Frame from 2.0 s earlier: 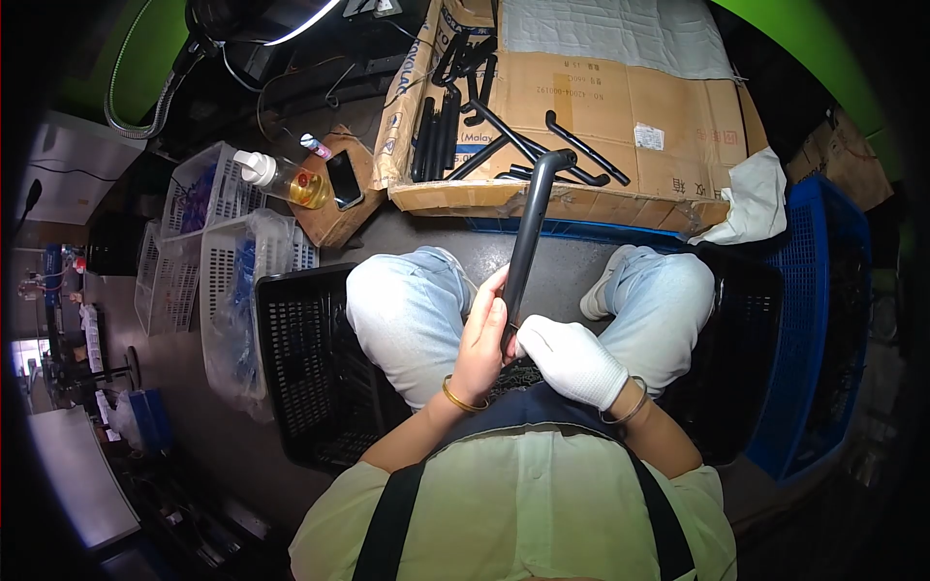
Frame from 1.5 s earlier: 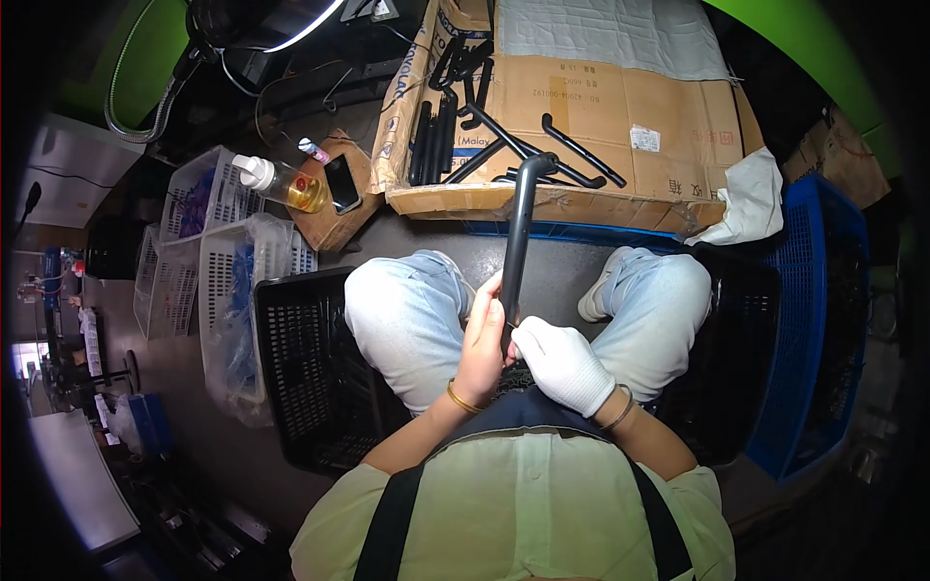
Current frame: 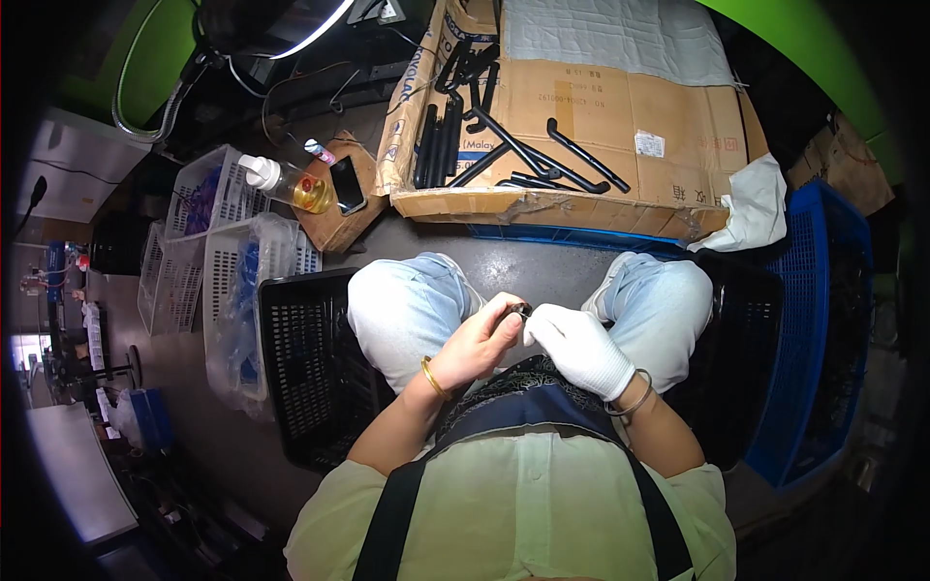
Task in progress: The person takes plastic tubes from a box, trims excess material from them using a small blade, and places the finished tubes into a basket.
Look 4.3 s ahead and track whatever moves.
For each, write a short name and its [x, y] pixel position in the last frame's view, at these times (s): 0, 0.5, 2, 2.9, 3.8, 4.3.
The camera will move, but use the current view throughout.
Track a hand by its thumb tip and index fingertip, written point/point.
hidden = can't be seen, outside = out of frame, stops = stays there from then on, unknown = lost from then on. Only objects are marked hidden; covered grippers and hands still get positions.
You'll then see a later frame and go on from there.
black bent plastic tube: [519, 312] [530, 289] [483, 314] [436, 313] hidden hidden
small trimming blade: [526, 317] [566, 267] [539, 280] [499, 365] [625, 186] [636, 176]
left hand: [521, 320]/[525, 318] [540, 290]/[540, 280] [456, 326]/[481, 287] [411, 301]/[446, 293] [346, 186]/[341, 170] [491, 136]/[495, 131]
right hand: [542, 328]/[534, 332] [545, 272]/[537, 270] [528, 296]/[522, 300] [480, 376]/[489, 361] [625, 197]/[612, 192] [637, 185]/[625, 180]

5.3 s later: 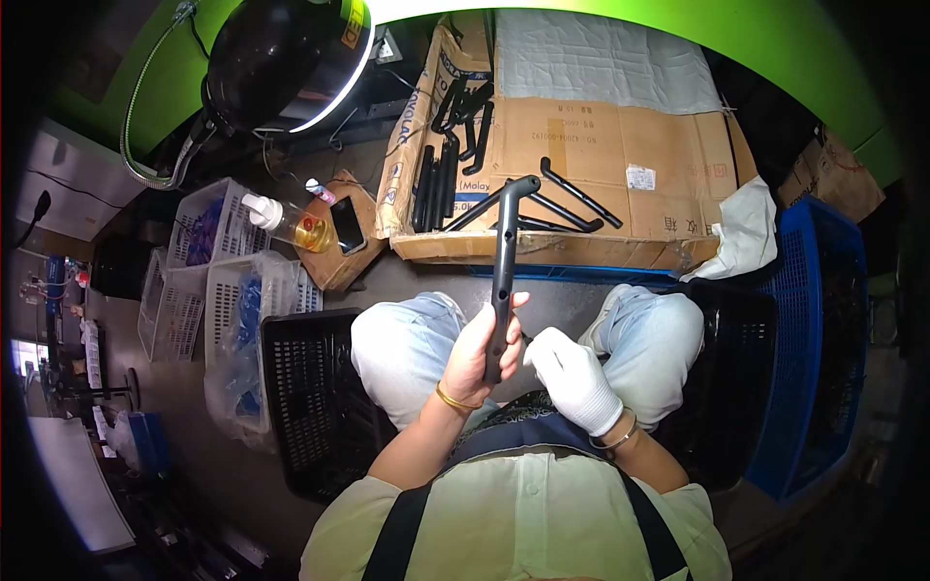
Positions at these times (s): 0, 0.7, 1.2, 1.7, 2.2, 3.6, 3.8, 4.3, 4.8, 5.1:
black bent plastic tube: [503, 272] [498, 270] [484, 277] [489, 285] [501, 291] [476, 287] [486, 288] [500, 290] [504, 286] [490, 288]
small trimming blade: [527, 338] [501, 370] [498, 369] [518, 355] [509, 369] [519, 373] [518, 362] [503, 373] stops
left hand: [487, 304]/[523, 294] [487, 309]/[515, 292] [475, 311]/[504, 295] [472, 308]/[507, 295] [485, 309]/[516, 297] [473, 309]/[493, 286] [474, 315]/[503, 300] [488, 323]/[515, 307] [494, 328]/[516, 309] [488, 326]/[504, 305]
right hand: [536, 353]/[534, 356] [507, 390]/[504, 385] [503, 383]/[505, 384] [517, 368]/[521, 373] [514, 384]/[514, 385] [507, 379]/[519, 368] [525, 376]/[519, 378] [511, 390]/[511, 389] [514, 385]/[511, 392] [510, 379]/[507, 387]

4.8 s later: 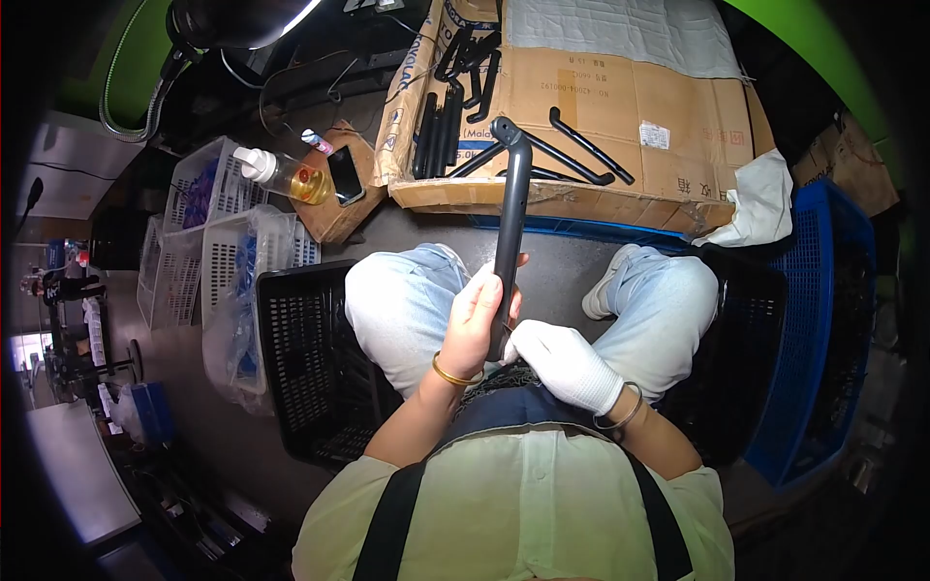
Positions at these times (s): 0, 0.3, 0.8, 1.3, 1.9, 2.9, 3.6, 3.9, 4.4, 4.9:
black bent plastic tube: [510, 232] [495, 235] [551, 303] [503, 313] [511, 315] [501, 302] [494, 309] [472, 343] [405, 317] [457, 258]
small trimming blade: [509, 328] [508, 323] [608, 234] [529, 304] [520, 320] [504, 318] [535, 285] [504, 283] hidden hidden
left hand: [498, 277]/[523, 258] [491, 276]/[509, 254] [516, 354]/[520, 329] [505, 320]/[521, 307] [512, 323]/[520, 310] [491, 320]/[494, 315] [453, 322]/[475, 316] [386, 291]/[429, 296] [384, 311]/[412, 300] [425, 248]/[459, 218]
right hand: [519, 342]/[515, 350] [514, 335]/[511, 344] [580, 238]/[584, 229] [541, 315]/[534, 316] [539, 325]/[535, 326] [513, 341]/[513, 335] [534, 299]/[528, 309] [482, 287]/[494, 286] [445, 380]/[460, 366] [475, 346]/[498, 345]

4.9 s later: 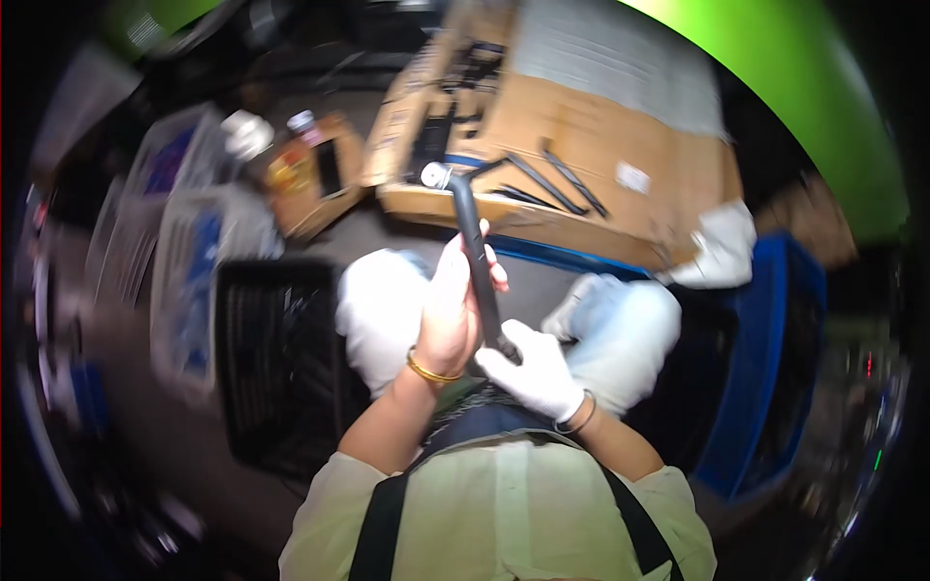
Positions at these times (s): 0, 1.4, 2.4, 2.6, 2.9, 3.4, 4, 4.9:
black bent plastic tube: [543, 183] [555, 122] [519, 236] [518, 235] [523, 234] [522, 240] [519, 245] [543, 294]
small trimming blade: hidden hidden [508, 334] [508, 334] [510, 335] [506, 338] [504, 340] [593, 224]
left hand: [455, 250]/[484, 226] [537, 137]/[532, 130] [506, 260]/[532, 254] [505, 258]/[533, 254] [511, 259]/[535, 256] [510, 265]/[532, 261] [506, 267]/[530, 265] [528, 305]/[550, 308]
right hand: [483, 354]/[503, 354] [730, 336]/[725, 330] [520, 357]/[519, 360] [520, 352]/[517, 359] [521, 354]/[518, 360] [515, 352]/[508, 358] [512, 359]/[506, 361] [594, 241]/[598, 229]

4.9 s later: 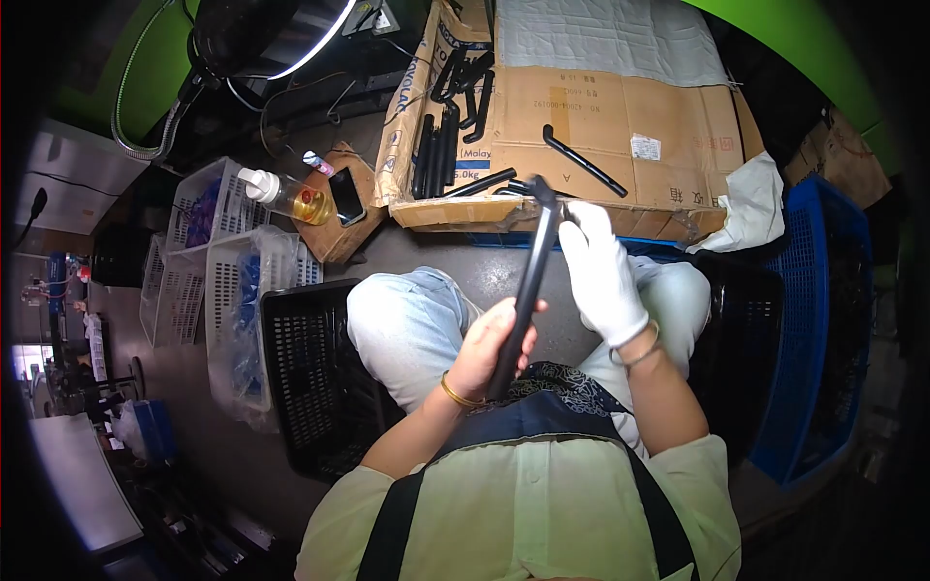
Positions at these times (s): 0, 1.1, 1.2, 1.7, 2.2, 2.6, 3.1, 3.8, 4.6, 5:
black bent plastic tube: [529, 290] [512, 272] [511, 272] [516, 331] [507, 319] [510, 339] [496, 312] [485, 320] [486, 327] [479, 327]
small trimming blade: [565, 212] [511, 333] [511, 333] [556, 278] [514, 322] [511, 314] [507, 303] [496, 331] [523, 305] [527, 294]
left hand: [510, 305]/[540, 303] [496, 302]/[520, 288] [496, 301]/[520, 287] [510, 337]/[526, 319] [511, 325]/[519, 317] [513, 345]/[525, 337] [484, 319]/[493, 311] [488, 340]/[483, 331] [448, 307]/[473, 327] [474, 334]/[479, 327]
right hand: [567, 229]/[574, 215] [523, 343]/[521, 360] [521, 341]/[521, 359] [536, 289]/[538, 287] [526, 340]/[525, 336] [561, 301]/[557, 301] [516, 322]/[508, 327] [508, 345]/[502, 359] [495, 314]/[499, 302] [504, 305]/[510, 313]

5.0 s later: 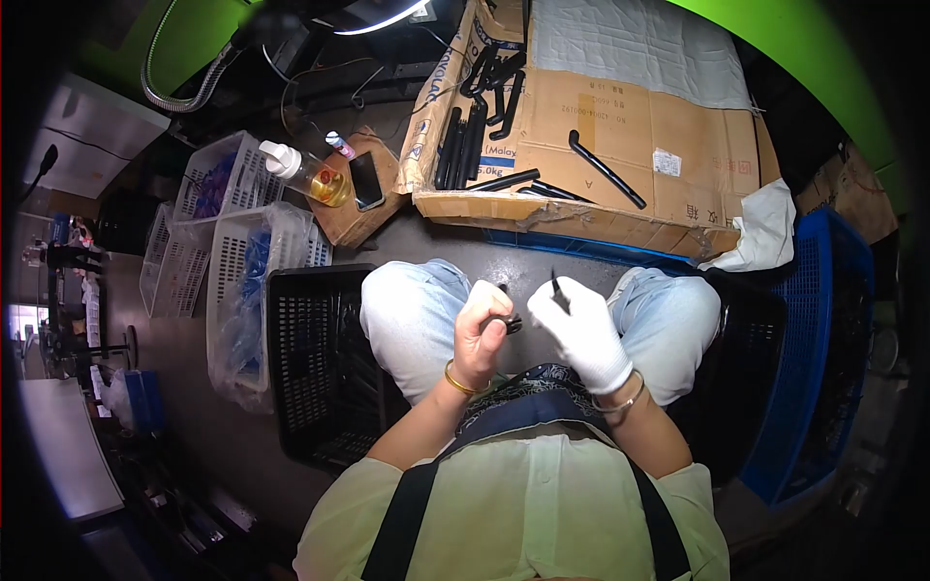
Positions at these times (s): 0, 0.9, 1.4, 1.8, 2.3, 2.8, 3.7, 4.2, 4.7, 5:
black bent plastic tube: [507, 321] [497, 330] [777, 329] hidden hidden hidden hidden hidden hidden hidden
black bent plastic tube: [503, 182] [503, 182] [503, 182] [503, 182] [505, 181] [580, 183] [522, 236] [547, 231] [544, 231] [542, 238]
small trimming blade: [558, 292] hidden hidden hidden hidden [701, 273] [606, 314] [548, 335] stops
left hand: [503, 327]/[506, 321] [440, 252]/[471, 273] [514, 274]/[523, 266] [575, 276]/[577, 271] [498, 197]/[493, 182] [586, 193]/[603, 188] [528, 271]/[548, 278] [539, 281]/[559, 293] stops
right hand: [536, 301]/[539, 309] [526, 386]/[532, 370] [786, 318]/[771, 316] [682, 337]/[678, 348] [699, 361]/[695, 362] [692, 258]/[698, 244] [580, 325]/[574, 338] [556, 348]/[558, 351] [550, 350]/[550, 354] [554, 345]/[551, 348]

